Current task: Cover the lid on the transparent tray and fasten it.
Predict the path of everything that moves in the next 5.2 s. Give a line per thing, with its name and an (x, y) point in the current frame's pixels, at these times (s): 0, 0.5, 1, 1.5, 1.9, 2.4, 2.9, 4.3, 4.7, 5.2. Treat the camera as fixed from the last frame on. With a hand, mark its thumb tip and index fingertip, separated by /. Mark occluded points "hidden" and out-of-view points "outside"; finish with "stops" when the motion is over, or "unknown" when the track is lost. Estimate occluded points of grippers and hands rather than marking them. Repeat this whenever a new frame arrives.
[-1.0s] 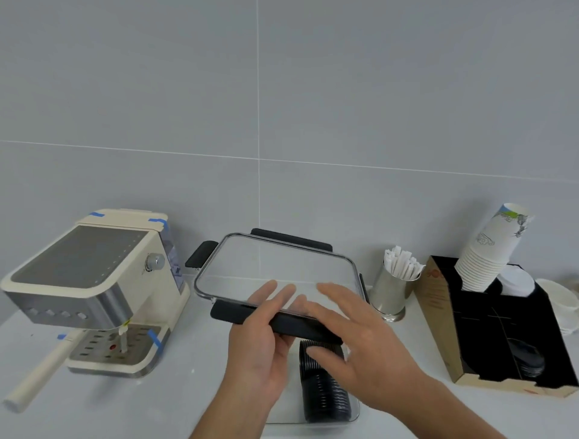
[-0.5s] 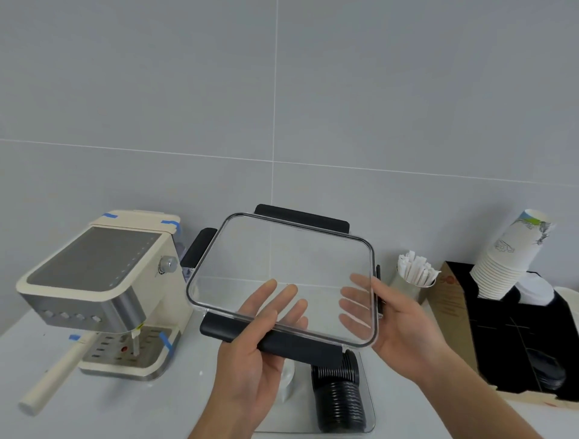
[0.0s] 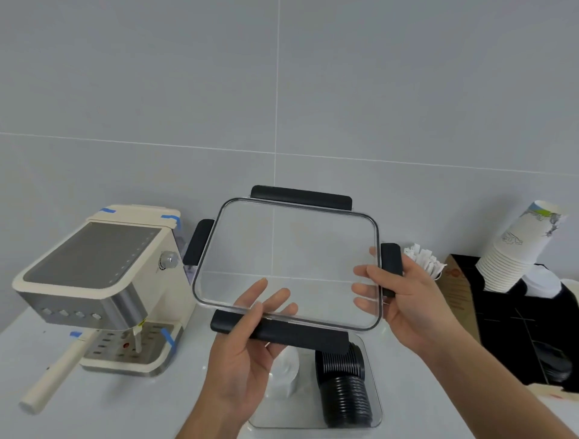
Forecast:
clear lid with black latches: (288, 264) (307, 292) (305, 333) (315, 367) (313, 374) (313, 376) stops
left hand: (257, 304)/(268, 279) (214, 298)/(226, 293) (236, 333)/(231, 331) (253, 360)/(250, 358) (252, 369)/(249, 366) (252, 369)/(249, 367) (252, 375)/(249, 372) (253, 371)/(247, 367) (254, 373)/(255, 369) (253, 373)/(252, 371)
right hand: (366, 268)/(365, 250) (375, 292)/(372, 274) (368, 324)/(364, 318) (374, 361)/(374, 355) (372, 368)/(372, 365) (370, 369)/(370, 365) (372, 373)/(369, 369) (371, 365)/(383, 353) (373, 369)/(379, 360) (375, 367)/(371, 381)

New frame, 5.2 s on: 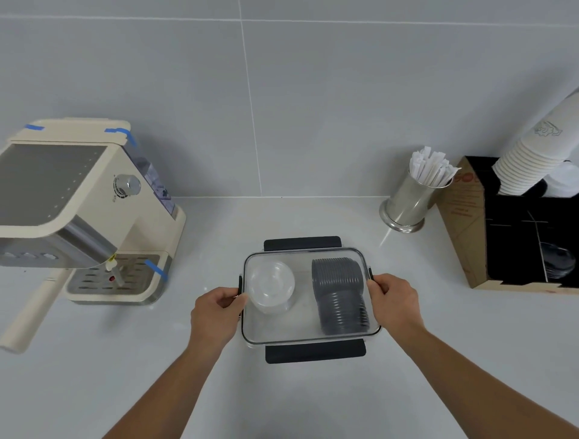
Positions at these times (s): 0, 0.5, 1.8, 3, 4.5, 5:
clear lid with black latches: (309, 296) (309, 295) (309, 296) (308, 297) (282, 227) (283, 223)
transparent tray holding cup lids: (309, 300) (309, 300) (309, 300) (308, 300) (283, 230) (283, 226)
left hand: (246, 295)/(245, 293) (249, 300)/(241, 288) (297, 358)/(305, 329) (281, 353)/(280, 327) (230, 239)/(232, 222) (231, 233)/(232, 217)
right hand: (373, 280)/(368, 293) (372, 276)/(370, 270) (316, 248)/(313, 250) (374, 309)/(365, 289) (338, 243)/(329, 228) (336, 241)/(327, 227)

